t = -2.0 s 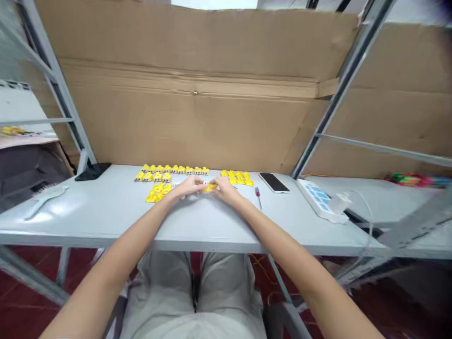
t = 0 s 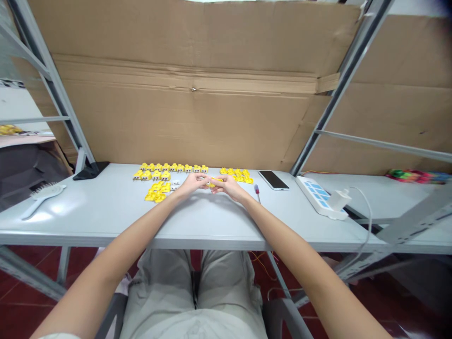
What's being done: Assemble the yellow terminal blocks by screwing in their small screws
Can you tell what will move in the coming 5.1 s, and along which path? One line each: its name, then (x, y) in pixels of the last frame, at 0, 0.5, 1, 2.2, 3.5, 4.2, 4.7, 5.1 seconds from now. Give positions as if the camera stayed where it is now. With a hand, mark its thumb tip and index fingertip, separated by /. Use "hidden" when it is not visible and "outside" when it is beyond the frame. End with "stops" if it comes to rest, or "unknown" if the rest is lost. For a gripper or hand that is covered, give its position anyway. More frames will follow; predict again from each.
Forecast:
yellow terminal block: (212, 185) (212, 183) (214, 192) stops
left hand: (214, 178)/(213, 180) (215, 181)/(213, 179) (214, 190)/(213, 188) (215, 201)/(215, 194) stops
right hand: (208, 181)/(210, 185) (209, 181)/(210, 183) (227, 178)/(225, 179) (219, 196)/(220, 197) (220, 193)/(217, 196) (220, 193)/(220, 196) (244, 182)/(244, 179) (254, 192)/(254, 190)

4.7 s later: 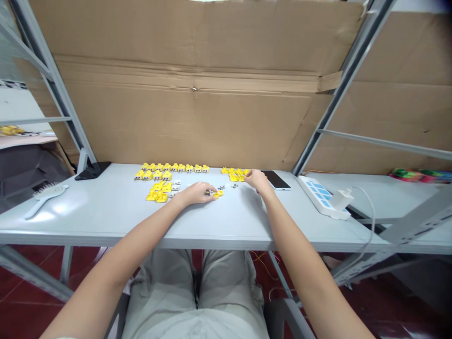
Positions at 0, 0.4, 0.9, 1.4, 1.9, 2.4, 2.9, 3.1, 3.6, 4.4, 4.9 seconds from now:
small red and blue screwdriver: (258, 192) (258, 192) (250, 184) (234, 173) (234, 173) (233, 172) (229, 174) stops
right hand: (245, 181)/(245, 178) (255, 192)/(254, 189) (248, 181)/(247, 178) (235, 166)/(243, 162) (234, 166)/(242, 163) (235, 164)/(244, 161) (229, 167)/(238, 163) stops

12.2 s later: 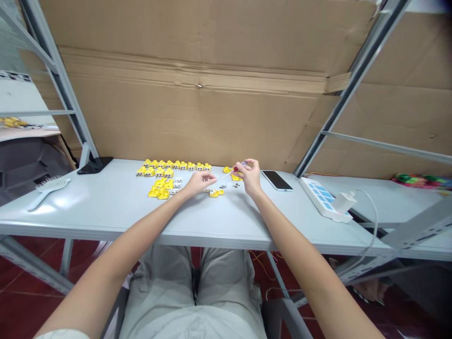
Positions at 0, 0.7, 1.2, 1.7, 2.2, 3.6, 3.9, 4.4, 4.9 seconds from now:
left hand: (217, 181)/(216, 182) (211, 170)/(211, 169) (212, 172)/(211, 171) (212, 174)/(212, 175) (216, 196)/(218, 192) stops
right hand: (236, 162)/(247, 162) (237, 160)/(248, 162) (237, 160)/(248, 162) (242, 158)/(251, 161) (241, 161)/(248, 161) (232, 165)/(240, 163) (232, 165)/(239, 163) (230, 165)/(237, 162) (224, 170)/(229, 160)

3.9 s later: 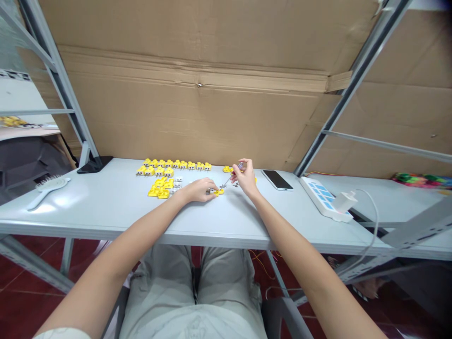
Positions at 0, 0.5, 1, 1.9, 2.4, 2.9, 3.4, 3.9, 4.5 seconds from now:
right hand: (232, 164)/(240, 162) (230, 164)/(237, 162) (224, 169)/(229, 159) (227, 165)/(228, 159) (226, 165)/(228, 160) (228, 164)/(232, 161) stops

